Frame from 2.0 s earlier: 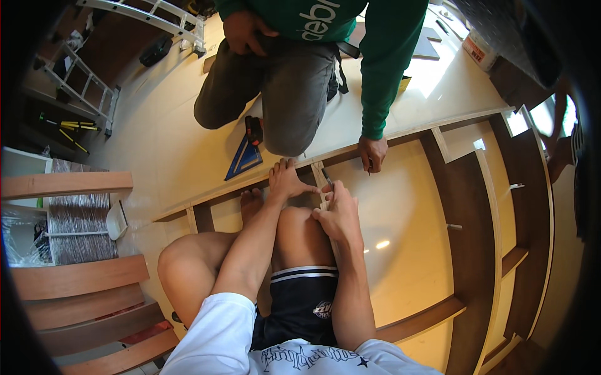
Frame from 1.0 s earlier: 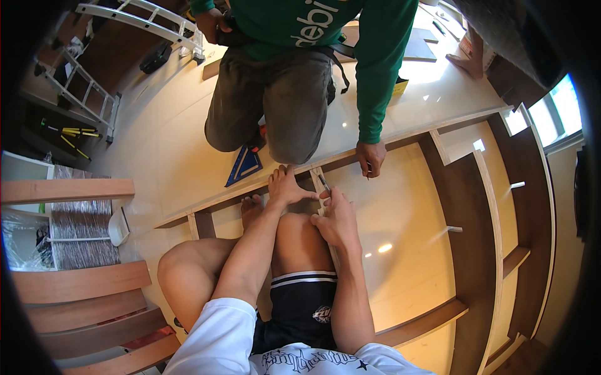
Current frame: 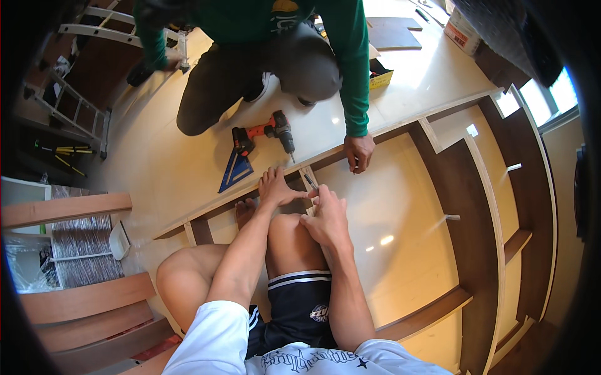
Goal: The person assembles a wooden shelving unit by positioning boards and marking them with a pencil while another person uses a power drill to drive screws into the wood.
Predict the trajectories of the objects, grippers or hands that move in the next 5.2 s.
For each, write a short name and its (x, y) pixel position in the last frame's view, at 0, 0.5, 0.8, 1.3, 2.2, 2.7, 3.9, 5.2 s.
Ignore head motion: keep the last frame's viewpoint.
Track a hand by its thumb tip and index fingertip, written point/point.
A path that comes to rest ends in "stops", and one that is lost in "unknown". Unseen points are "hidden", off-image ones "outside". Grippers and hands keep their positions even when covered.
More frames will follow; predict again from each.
left hand: (309, 198)/(278, 166) (302, 196)/(279, 170) (308, 197)/(282, 170) (310, 196)/(283, 170) (308, 198)/(281, 168) (298, 194)/(282, 170) (291, 189)/(282, 168) (309, 188)/(280, 167)

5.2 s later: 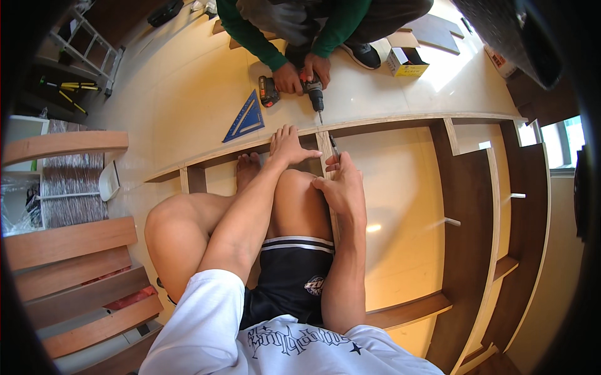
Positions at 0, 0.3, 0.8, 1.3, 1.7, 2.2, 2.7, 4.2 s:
black marking pen: (334, 147) (334, 146) (333, 147) (335, 149) (333, 146) (317, 145) (315, 140) (347, 144)
left hand: (319, 156)/(294, 127) (318, 155)/(293, 128) (316, 154)/(293, 127) (317, 155)/(294, 128) (313, 154)/(292, 127) (294, 148)/(283, 126) (293, 144)/(282, 121) (251, 132)/(261, 111)

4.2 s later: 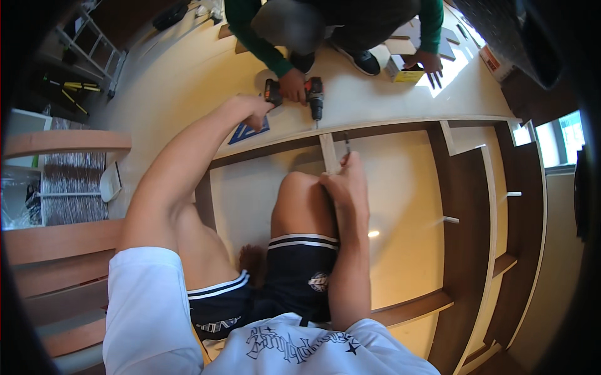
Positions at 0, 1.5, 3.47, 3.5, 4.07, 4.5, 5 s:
black marking pen: (347, 144) (388, 345) hidden hidden hidden hidden (370, 264)
left hand: (253, 134)/(263, 115) (293, 151)/(301, 135) (323, 156)/(308, 143) (322, 156)/(308, 143) (325, 160)/(316, 141) (331, 154)/(323, 139) (312, 135)/(313, 120)
right hand: (322, 176)/(343, 163) (385, 337)/(383, 347) (369, 279)/(371, 291) (368, 281)/(371, 292) (369, 284)/(372, 297) (369, 278)/(377, 287) (359, 261)/(374, 274)

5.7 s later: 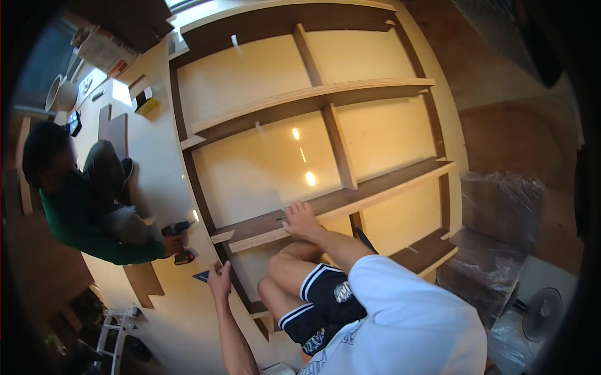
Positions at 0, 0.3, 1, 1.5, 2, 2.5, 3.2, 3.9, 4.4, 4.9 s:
black marking pen: (281, 218) (216, 280) (448, 288) (457, 196) (405, 187) (407, 182) (406, 188) (411, 179) (448, 157) (488, 195)
long notched plywood shelf board: (343, 203) (343, 203) (343, 203) (343, 203) (362, 201) (360, 199) (356, 205) (348, 206) (241, 238) (241, 238)
left hand: (225, 263)/(216, 263) (240, 348)/(241, 348) (216, 318)/(212, 312) (321, 250)/(315, 257) (331, 203)/(331, 210) (336, 206)/(335, 210) (331, 208)/(330, 211) (333, 204)/(336, 214) (377, 230)/(364, 233) (328, 313)/(327, 314)
right hand: (279, 222)/(284, 210) (233, 287)/(235, 280) (445, 289)/(439, 297) (452, 194)/(443, 205) (391, 181)/(395, 193) (396, 185)/(398, 193) (397, 182)/(404, 193) (402, 178)/(406, 190) (442, 163)/(442, 166) (482, 203)/(483, 206)

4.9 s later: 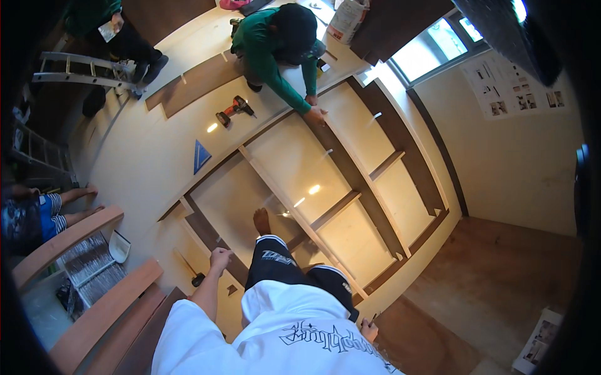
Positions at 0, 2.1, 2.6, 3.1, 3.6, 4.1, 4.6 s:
long notched plywood shelf board: (362, 183) (362, 183) (362, 183) (362, 183) (362, 183) (348, 203) (348, 201)
right hand: (366, 318)/(363, 324) (402, 221)/(405, 224) (406, 207)/(408, 211) (404, 249)/(404, 253) (404, 227)/(396, 234) (386, 214)/(376, 221) (383, 216)/(380, 219)

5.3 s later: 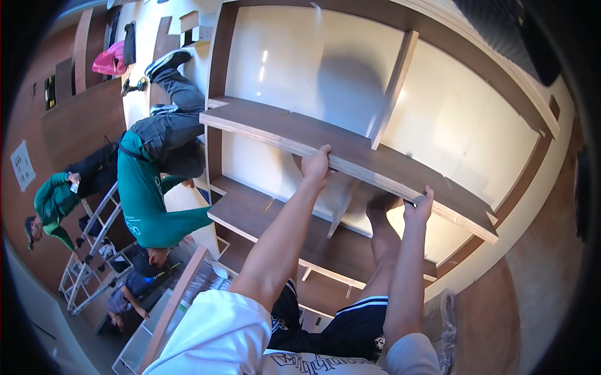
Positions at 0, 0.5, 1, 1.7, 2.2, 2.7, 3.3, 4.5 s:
long notched plywood shelf board: (352, 161) (330, 145) (311, 131) (324, 137) (331, 137) (330, 140) (329, 140) (356, 154)
left hand: (328, 146)/(328, 152) (294, 130)/(284, 150) (268, 113)/(254, 121) (260, 116)/(243, 129) (262, 115)/(246, 126) (262, 118)/(243, 130) (258, 119)/(242, 130) (257, 120)/(238, 132)
right hand: (429, 183)/(422, 183) (382, 193)/(401, 169) (413, 184)/(404, 157) (422, 193)/(419, 169) (425, 191)/(419, 164) (424, 192)/(418, 165) (424, 193)/(417, 167) (414, 190)/(408, 173)

